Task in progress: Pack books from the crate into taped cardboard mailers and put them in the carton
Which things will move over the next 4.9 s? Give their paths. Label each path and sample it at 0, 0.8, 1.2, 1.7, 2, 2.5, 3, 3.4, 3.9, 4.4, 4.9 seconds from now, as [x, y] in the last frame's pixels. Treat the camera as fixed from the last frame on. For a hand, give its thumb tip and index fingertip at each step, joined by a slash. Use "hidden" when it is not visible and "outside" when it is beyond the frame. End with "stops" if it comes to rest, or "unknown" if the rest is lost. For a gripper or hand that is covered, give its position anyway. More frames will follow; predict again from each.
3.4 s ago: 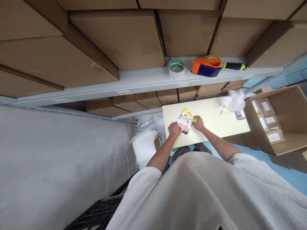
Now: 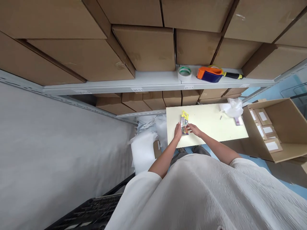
yellow illustrated book: [185, 123] [180, 124] [174, 117] [173, 116] stops
black and yellow utility knife: [233, 75] [233, 75] [233, 75] [233, 75] [233, 75] [229, 75] [236, 80] [231, 120] [231, 123] [233, 125] [233, 125]
left hand: [182, 123]/[182, 123] [180, 144]/[180, 135] [178, 134]/[174, 126] [177, 129]/[176, 124] [185, 127]/[183, 121] [198, 127]/[197, 122] [206, 129]/[205, 125] [211, 131]/[210, 128] [211, 134]/[210, 131] [206, 131]/[205, 128] [198, 131]/[198, 127]
right hand: [186, 124]/[186, 128] [190, 143]/[184, 134] [185, 134]/[180, 125] [189, 129]/[187, 123] [208, 112]/[206, 106] [231, 79]/[230, 75] [235, 85]/[236, 81] [230, 123]/[230, 122] [230, 126]/[229, 123] [222, 93]/[220, 87] [212, 78]/[210, 73]

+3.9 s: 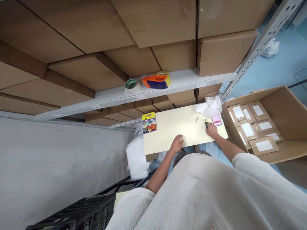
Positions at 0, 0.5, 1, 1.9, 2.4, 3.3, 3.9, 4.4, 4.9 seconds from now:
orange and blue tape dispenser: [156, 80] [156, 80] [155, 82] [197, 126] [199, 127] stops
left hand: [182, 140]/[183, 136] [176, 138]/[177, 134] [167, 139]/[168, 134] [175, 139]/[177, 136] [176, 139]/[178, 135] [142, 168]/[142, 162] [130, 172]/[130, 167] [135, 156]/[134, 154] [141, 153]/[140, 151]
right hand: [207, 129]/[208, 126] [173, 99]/[172, 93] [159, 86]/[159, 80] [196, 131]/[197, 130] [198, 132]/[198, 130] [147, 150]/[148, 147] [130, 153]/[131, 151] [137, 140]/[138, 139] [141, 137]/[141, 136]

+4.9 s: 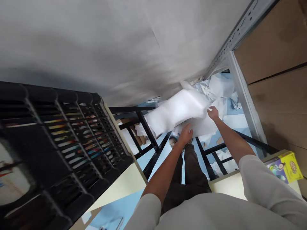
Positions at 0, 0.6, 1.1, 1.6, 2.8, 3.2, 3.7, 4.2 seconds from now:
translucent white wrapping sheet: hidden [202, 110] [205, 110] [202, 115] [202, 120] [206, 128] [235, 158] [243, 204]
left hand: [192, 130]/[193, 124] [191, 131]/[193, 126] [195, 135]/[197, 129] [196, 135]/[198, 129] [202, 105]/[202, 98] [205, 115]/[209, 105] [230, 167]/[249, 156] [238, 215]/[247, 210]
right hand: [207, 110]/[208, 108] [207, 107]/[206, 106] [210, 105]/[208, 102] [206, 107]/[206, 106] [206, 106]/[203, 102] [209, 103]/[206, 109] [251, 155]/[244, 154] [254, 216]/[252, 219]

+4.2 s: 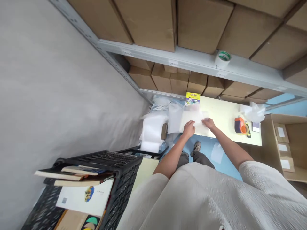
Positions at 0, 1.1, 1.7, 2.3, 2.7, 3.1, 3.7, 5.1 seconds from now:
translucent white wrapping sheet: [193, 122] [203, 121] [202, 122] [195, 121] [192, 121] [191, 121] [195, 124] [191, 122]
left hand: [193, 127]/[196, 122] [199, 132]/[199, 128] [188, 132]/[190, 131] [195, 133]/[197, 127] [195, 134]/[198, 128] [195, 135]/[198, 130] [195, 133]/[198, 130] [197, 133]/[196, 125]
right hand: [201, 121]/[202, 122] [218, 125]/[220, 123] [219, 126]/[220, 126] [207, 130]/[211, 130] [204, 133]/[206, 131] [204, 133]/[205, 131] [212, 132]/[213, 128] [192, 109]/[197, 108]

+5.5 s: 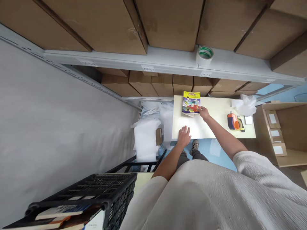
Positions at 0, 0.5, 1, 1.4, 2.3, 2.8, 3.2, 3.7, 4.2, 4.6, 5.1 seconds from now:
yellow illustrated book: [191, 103] [205, 120] [201, 125] [199, 126] [199, 126] [199, 125] [199, 125] [210, 122] [196, 121] [194, 122] [198, 120]
translucent white wrapping sheet: [186, 127] [186, 127] [186, 127] [185, 126] [191, 127] [192, 127] [193, 127] [205, 123] [193, 122] [192, 123] [195, 122]
left hand: [190, 136]/[190, 127] [187, 133]/[189, 127] [190, 133]/[189, 127] [191, 134]/[189, 127] [193, 136]/[196, 130] [197, 134]/[197, 130] [198, 134]/[197, 128] [209, 127]/[207, 125] [190, 125]/[190, 123] [188, 130]/[186, 124] [193, 128]/[192, 122]
right hand: [196, 108]/[196, 108] [209, 124]/[209, 124] [205, 130]/[204, 129] [206, 132]/[205, 130] [199, 130]/[198, 126] [205, 129]/[204, 125] [203, 128]/[206, 130] [212, 125]/[215, 126] [197, 123]/[194, 125] [200, 126]/[200, 124] [202, 123]/[203, 122]

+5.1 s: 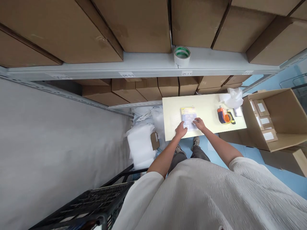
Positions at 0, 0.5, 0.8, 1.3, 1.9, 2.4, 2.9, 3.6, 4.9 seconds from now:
black and yellow utility knife: [231, 118] [231, 118] [230, 116] [229, 115] [214, 109] [182, 121] [175, 120] [179, 133] [234, 118]
left hand: [185, 128]/[184, 121] [196, 124]/[195, 119] [202, 125]/[202, 120] [202, 127]/[203, 123] [193, 127]/[193, 123] [170, 134]/[171, 129] [168, 137]/[168, 131] [166, 136]/[167, 130] [195, 125]/[196, 122]
right hand: [193, 121]/[194, 120] [216, 116]/[214, 114] [231, 120]/[230, 117] [230, 121]/[230, 118] [214, 114]/[213, 111] [183, 122]/[185, 124] [174, 121]/[177, 121] [180, 133]/[185, 136] [234, 122]/[235, 120]

